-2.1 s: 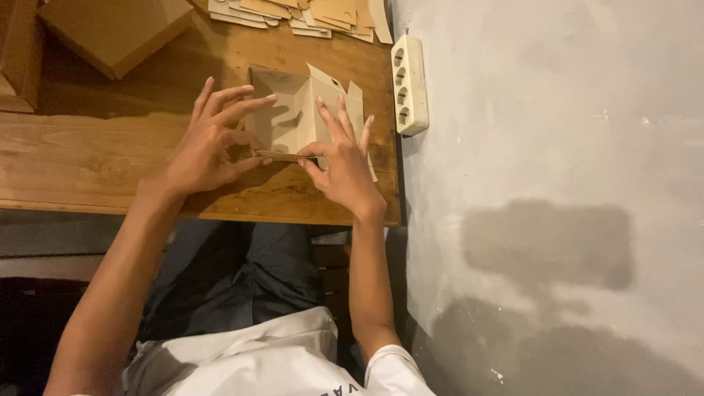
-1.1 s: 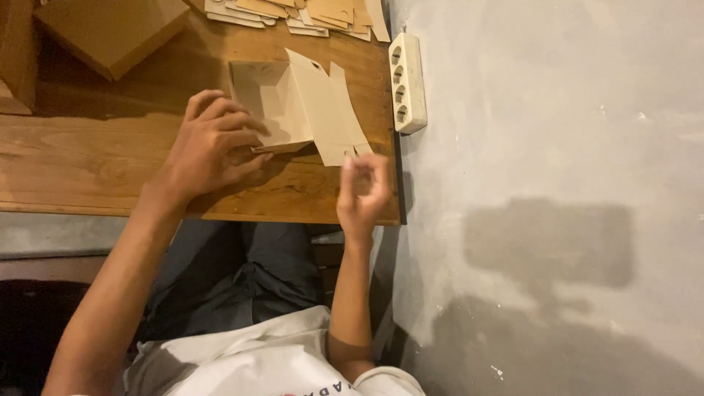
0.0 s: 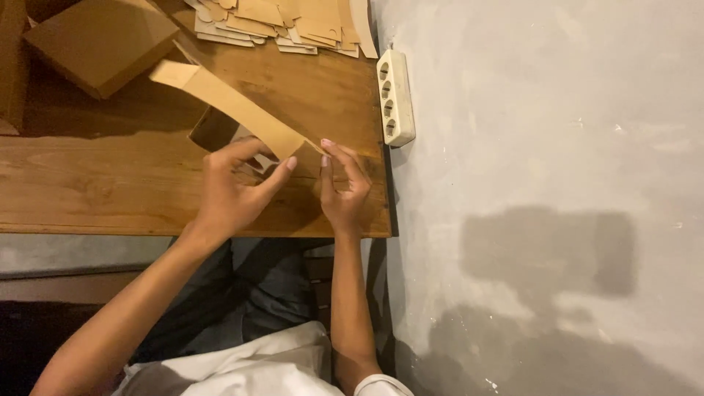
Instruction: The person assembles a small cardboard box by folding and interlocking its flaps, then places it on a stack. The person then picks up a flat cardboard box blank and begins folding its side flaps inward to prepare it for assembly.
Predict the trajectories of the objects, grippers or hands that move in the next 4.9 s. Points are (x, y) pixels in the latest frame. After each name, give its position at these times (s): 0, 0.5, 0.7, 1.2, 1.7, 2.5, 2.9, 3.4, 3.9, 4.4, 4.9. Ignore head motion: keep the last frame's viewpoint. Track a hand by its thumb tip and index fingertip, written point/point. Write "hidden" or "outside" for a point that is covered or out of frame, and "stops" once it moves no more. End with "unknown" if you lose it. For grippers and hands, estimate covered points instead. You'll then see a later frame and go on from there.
small brown cardboard box: (240, 116) (250, 118) (251, 126) (256, 128) (256, 128) (267, 126) (282, 124) (283, 129) (284, 144) (301, 123) (300, 129)
left hand: (299, 164)/(287, 161) (293, 167)/(297, 165) (296, 174)/(298, 171) (298, 175)/(302, 176) (302, 179)/(303, 177) (309, 186)/(291, 170) (306, 175)/(305, 174) (268, 144)/(259, 136) (235, 137)/(237, 123) (261, 166)/(268, 158) (272, 174)/(271, 170)
right hand: (323, 153)/(321, 144) (326, 166)/(325, 159) (320, 167)/(321, 162) (324, 167)/(324, 162) (315, 170)/(318, 169) (295, 180)/(328, 166) (302, 176)/(334, 171) (313, 174)/(337, 155) (324, 184)/(338, 179) (302, 162)/(303, 159) (297, 168)/(296, 163)

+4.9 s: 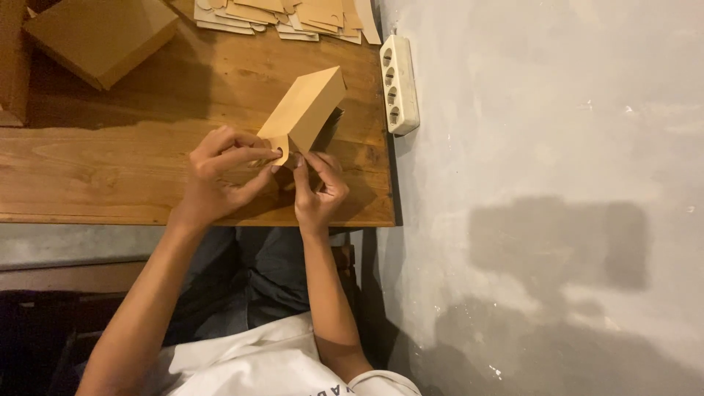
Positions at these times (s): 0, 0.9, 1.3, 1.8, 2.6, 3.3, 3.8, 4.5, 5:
small brown cardboard box: (303, 116) (302, 121) (300, 121) (305, 120) (297, 118) (299, 117) (303, 117) (293, 133) (274, 142)
left hand: (275, 162)/(274, 157) (272, 152)/(272, 150) (271, 152)/(271, 149) (274, 158)/(280, 155) (277, 155)/(276, 156) (267, 150)/(272, 151) (270, 155)/(275, 154) (245, 132)/(244, 128) (214, 118)/(210, 117)
right hand: (300, 156)/(299, 150) (282, 159)/(288, 159) (281, 160)/(289, 161) (289, 158)/(293, 158) (285, 157)/(287, 159) (282, 156)/(287, 157) (283, 157)/(286, 159) (335, 155)/(345, 147) (312, 165)/(328, 137)

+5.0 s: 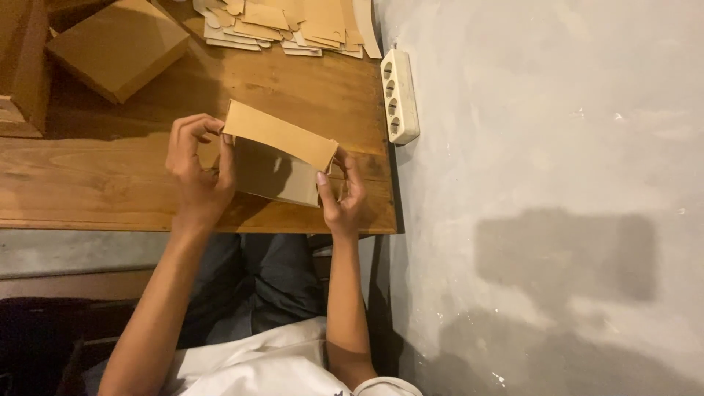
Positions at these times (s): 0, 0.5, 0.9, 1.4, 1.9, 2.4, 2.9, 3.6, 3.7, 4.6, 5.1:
small brown cardboard box: (279, 152) (307, 131) (296, 131) (282, 142) (269, 146) (275, 150) (280, 144) (266, 137) (238, 108) (114, 25) (112, 26)
left hand: (223, 130)/(220, 128) (300, 228)/(240, 143) (284, 205)/(243, 147) (285, 206)/(253, 163) (284, 197)/(254, 155) (279, 191)/(233, 174) (282, 194)/(267, 148) (253, 176)/(244, 142) (226, 150)/(216, 117) (131, 67)/(67, 26) (150, 84)/(130, 58)
right hand: (316, 174)/(331, 146) (339, 168)/(364, 156) (320, 173)/(344, 155) (297, 187)/(322, 159) (286, 194)/(301, 160) (315, 173)/(302, 163) (295, 171)/(324, 138) (317, 161)/(319, 145) (319, 160)/(318, 144) (315, 163)/(305, 162) (315, 163)/(306, 162)

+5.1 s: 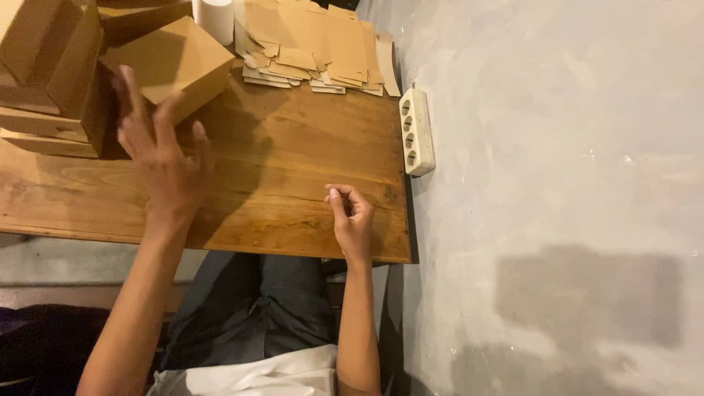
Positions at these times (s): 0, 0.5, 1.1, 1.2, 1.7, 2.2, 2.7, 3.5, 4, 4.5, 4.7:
flat die-cut cardboard box blank: (315, 41) (315, 41) (315, 41) (315, 41) (309, 40) (338, 51) (303, 179) (308, 176) (288, 172) (299, 187) (300, 193)
left hand: (195, 117)/(180, 95) (269, 187)/(263, 167) (269, 180)/(259, 163) (269, 180)/(259, 166) (270, 179)/(262, 159) (267, 168)/(255, 130) (225, 144)/(228, 154) (273, 206)/(274, 191) (323, 239)/(322, 229) (263, 218)/(257, 178) (255, 225)/(253, 177)
right hand: (334, 190)/(325, 189) (307, 187)/(309, 179) (304, 79)/(308, 59) (305, 80)/(305, 55) (312, 81)/(304, 80) (403, 2)/(399, 2) (357, 206)/(366, 196) (291, 214)/(296, 192) (317, 201)/(305, 181) (310, 195)/(311, 179) (246, 195)/(265, 209)

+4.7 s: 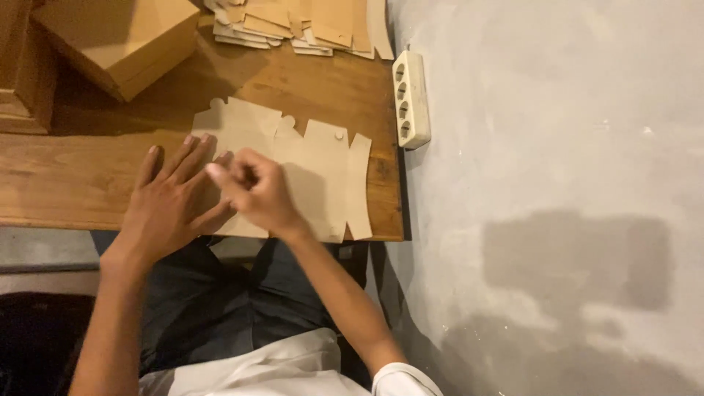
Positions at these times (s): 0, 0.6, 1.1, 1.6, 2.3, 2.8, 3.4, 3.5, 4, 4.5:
flat die-cut cardboard box blank: (275, 171) (272, 175) (272, 171) (275, 174) (244, 181) (242, 180) (234, 157) (233, 154) (235, 160) (239, 165)
left hand: (231, 205)/(226, 151) (231, 207)/(223, 161) (338, 204)/(338, 190) (251, 137)/(248, 169) (257, 214)/(236, 153) (257, 212)/(238, 153) (306, 214)/(318, 179) (307, 213)/(318, 178) (315, 216)/(320, 166) (312, 206)/(317, 157)
right hand: (214, 173)/(238, 188) (337, 173)/(351, 202) (340, 175)/(351, 204) (344, 175)/(354, 208) (342, 217)/(348, 199) (318, 216)/(313, 210) (312, 207)/(305, 197) (311, 209)/(304, 198) (321, 199)/(327, 177) (322, 210)/(332, 219)

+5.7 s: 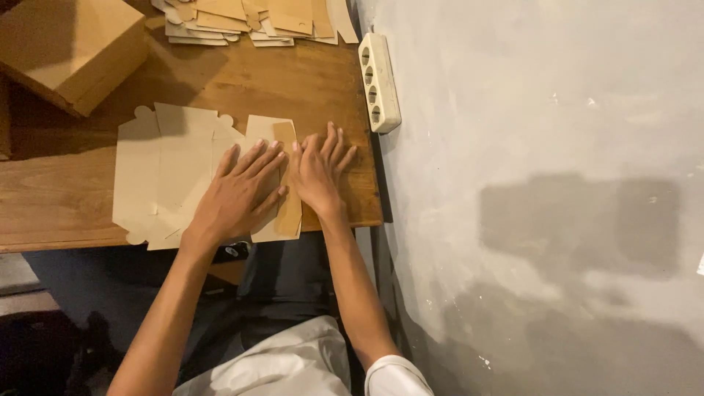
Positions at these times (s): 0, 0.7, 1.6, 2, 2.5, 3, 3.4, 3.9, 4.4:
left hand: (286, 193)/(286, 157) (280, 195)/(287, 159) (280, 195)/(287, 158) (279, 195)/(286, 159) (280, 196)/(287, 159) (280, 195)/(287, 160) (280, 195)/(285, 159) (272, 190)/(278, 160) (246, 177)/(253, 163)
right hand: (295, 146)/(303, 153) (295, 207)/(305, 211) (291, 148)/(306, 151) (293, 199)/(304, 201) (293, 198)/(306, 199) (291, 140)/(307, 138) (296, 173)/(307, 174) (294, 198)/(307, 188) (314, 188)/(308, 187)

